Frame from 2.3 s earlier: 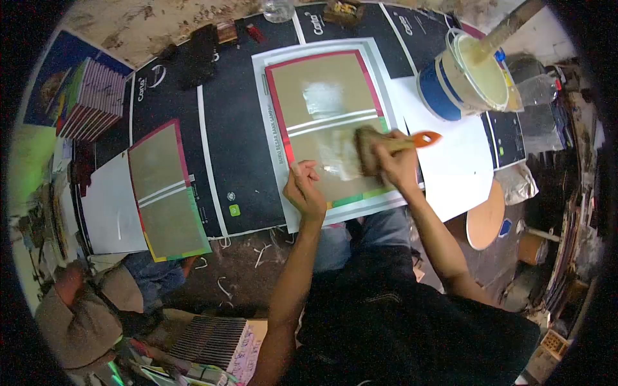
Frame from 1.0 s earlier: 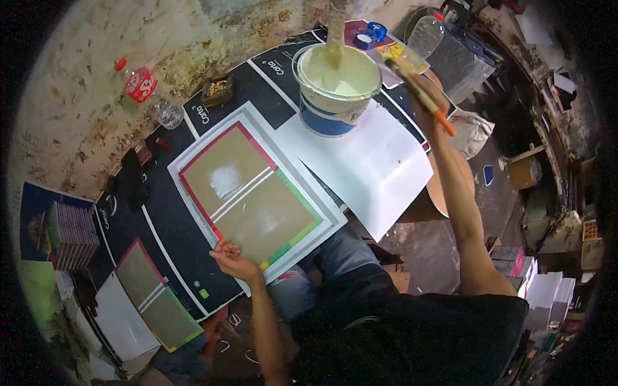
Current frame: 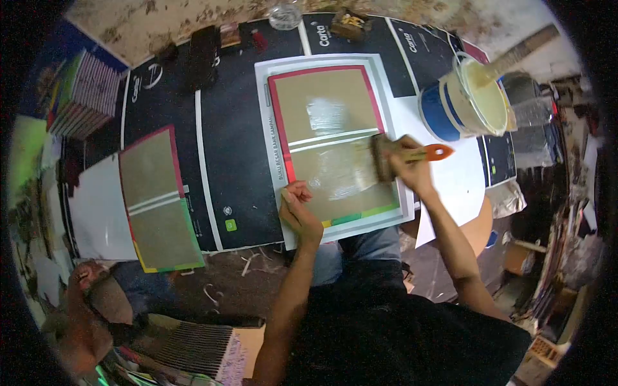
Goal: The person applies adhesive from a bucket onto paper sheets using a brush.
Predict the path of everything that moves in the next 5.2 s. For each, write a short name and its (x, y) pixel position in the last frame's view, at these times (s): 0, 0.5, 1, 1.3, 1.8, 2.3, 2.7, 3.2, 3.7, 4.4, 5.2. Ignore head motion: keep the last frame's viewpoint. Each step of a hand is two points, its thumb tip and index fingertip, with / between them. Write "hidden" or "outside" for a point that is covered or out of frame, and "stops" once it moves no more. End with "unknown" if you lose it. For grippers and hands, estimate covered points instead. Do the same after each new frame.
wide brush with orange-tipped handle: (401, 156) (370, 65) (394, 61) (377, 70) (357, 40) (312, 46) (285, 49) (329, 58) (399, 59) (405, 113) (415, 208)
left hand: (284, 193)/(304, 186) (298, 187)/(316, 186) (293, 190)/(313, 188) (297, 188)/(313, 186) (299, 186)/(317, 189) (302, 185)/(318, 188) (303, 185)/(318, 187) (305, 185)/(317, 185) (305, 183)/(318, 184) (306, 181)/(319, 182) (290, 166)/(310, 167)
right hand: (391, 156)/(393, 154) (362, 73)/(363, 66) (385, 67)/(386, 62) (373, 75)/(375, 69) (359, 44)/(360, 36) (317, 51)/(308, 40) (287, 55)/(283, 44) (333, 57)/(329, 48) (389, 63)/(393, 59) (398, 111)/(402, 110) (424, 215)/(413, 203)

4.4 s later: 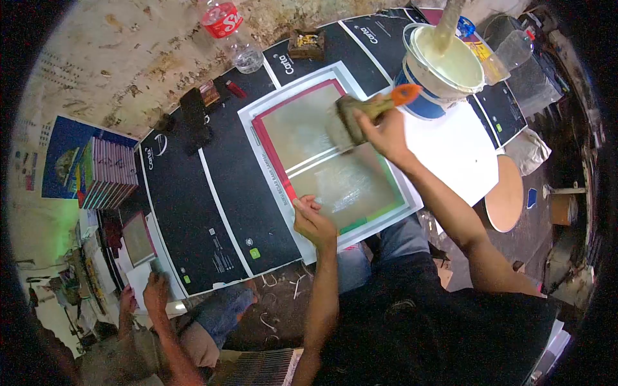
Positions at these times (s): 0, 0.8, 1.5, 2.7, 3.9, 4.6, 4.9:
wide brush with orange-tipped handle: (367, 112) (401, 199) (401, 140) (301, 195) (333, 243) (324, 274) (304, 206)
left hand: (297, 202)/(314, 199) (282, 193)/(302, 188) (346, 80)/(330, 91) (295, 85)/(284, 97) (307, 92)/(293, 98) stops
right hand: (358, 113)/(365, 110) (412, 204)/(397, 195) (407, 136)/(401, 125) (314, 200)/(299, 191) (341, 250)/(321, 240) (331, 265)/(309, 260) (311, 211)/(290, 199)

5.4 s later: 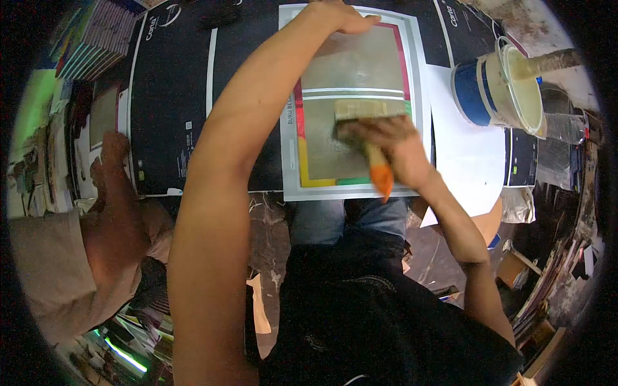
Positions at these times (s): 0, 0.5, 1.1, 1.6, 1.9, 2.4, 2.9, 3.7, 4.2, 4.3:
wide brush with orange-tipped handle: (368, 141) (433, 183) (461, 196) (432, 172) (469, 172) (455, 129) (413, 64) (356, 1) outside (309, 11)
right hand: (374, 149)/(354, 128) (423, 184)/(427, 179) (456, 190)/(462, 195) (425, 169)/(432, 172) (457, 161)/(462, 166) (440, 125)/(446, 123) (412, 68)/(412, 55) (360, 1)/outside outside (310, 4)/outside

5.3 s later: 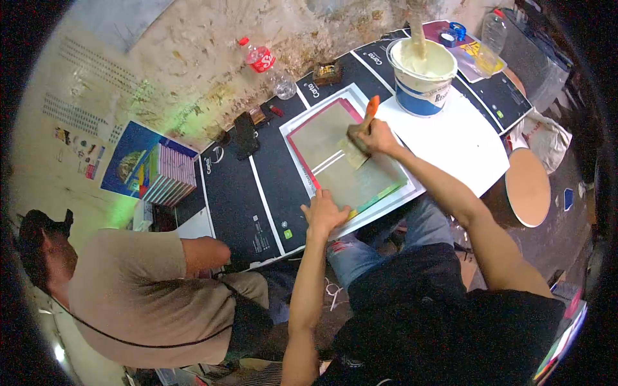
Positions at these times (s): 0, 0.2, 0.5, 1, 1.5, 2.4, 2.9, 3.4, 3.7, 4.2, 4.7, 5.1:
wide brush with orange-tipped handle: (362, 133) (369, 107) (313, 141) (333, 119) (359, 115) (396, 161) (451, 145) (398, 186) (406, 152) (383, 123) (411, 162) (407, 171)
left hand: (347, 209)/(327, 195) (348, 209)/(326, 195) (348, 208)/(327, 195) (346, 208)/(327, 195) (348, 209)/(327, 195) (348, 208)/(327, 195) (316, 168)/(302, 170) (308, 168)/(295, 168) (308, 168)/(297, 169) stops
right hand: (355, 133)/(367, 132) (362, 116)/(373, 116) (319, 152)/(322, 143) (338, 128)/(337, 120) (362, 130)/(365, 120) (393, 160)/(400, 158) (448, 144)/(449, 138) (406, 186)/(392, 188) (406, 159)/(401, 155) (378, 121)/(385, 119) (405, 160)/(411, 160) (408, 169)/(411, 168)

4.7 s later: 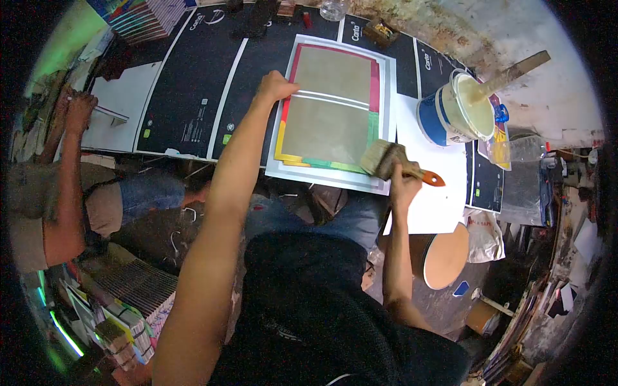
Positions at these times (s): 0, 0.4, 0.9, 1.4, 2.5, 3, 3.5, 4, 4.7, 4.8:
wide brush with orange-tipped handle: (399, 165) (389, 168) (454, 242) (453, 235) (455, 227) (494, 192) (480, 101) (508, 98) (503, 106) (508, 111)
book cover board with colored edges: (330, 101) (331, 99) (275, 97) (203, 107) (134, 90) stops
left hand: (296, 89)/(283, 88) (297, 90)/(284, 87) (239, 89)/(232, 94) (178, 91)/(167, 85) (188, 65)/(186, 67) (264, 98)/(262, 100) (223, 190)/(223, 189) (224, 200)/(221, 196) (236, 218)/(231, 211) (235, 219)/(232, 212)
right hand: (396, 159)/(399, 163) (392, 168)/(395, 170) (455, 240)/(455, 237) (458, 234)/(454, 230) (459, 235)/(460, 230) (499, 198)/(498, 188) (477, 103)/(486, 96) (513, 89)/(509, 97) (506, 95)/(508, 99) (509, 101)/(511, 105)

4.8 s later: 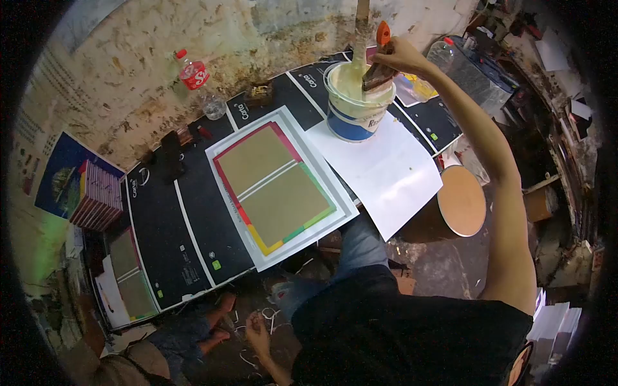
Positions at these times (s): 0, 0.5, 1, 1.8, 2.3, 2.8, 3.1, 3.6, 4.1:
wide brush with orange-tipped handle: (380, 64) (375, 54) (388, 52) (246, 139) (345, 149) (337, 140) (277, 128) (329, 106) (424, 92)
left hand: (260, 315)/(256, 312) (257, 304)/(252, 299) (251, 297)/(245, 291) (257, 210)/(265, 210) (217, 169)/(224, 183) (225, 157)/(224, 167) (263, 195)/(270, 199) stops
right hand: (371, 56)/(379, 55) (368, 38)/(375, 45) (378, 34)/(390, 43) (243, 140)/(239, 123) (355, 140)/(346, 136) (333, 136)/(332, 133) (271, 128)/(278, 127) (320, 109)/(327, 97) (429, 88)/(425, 84)

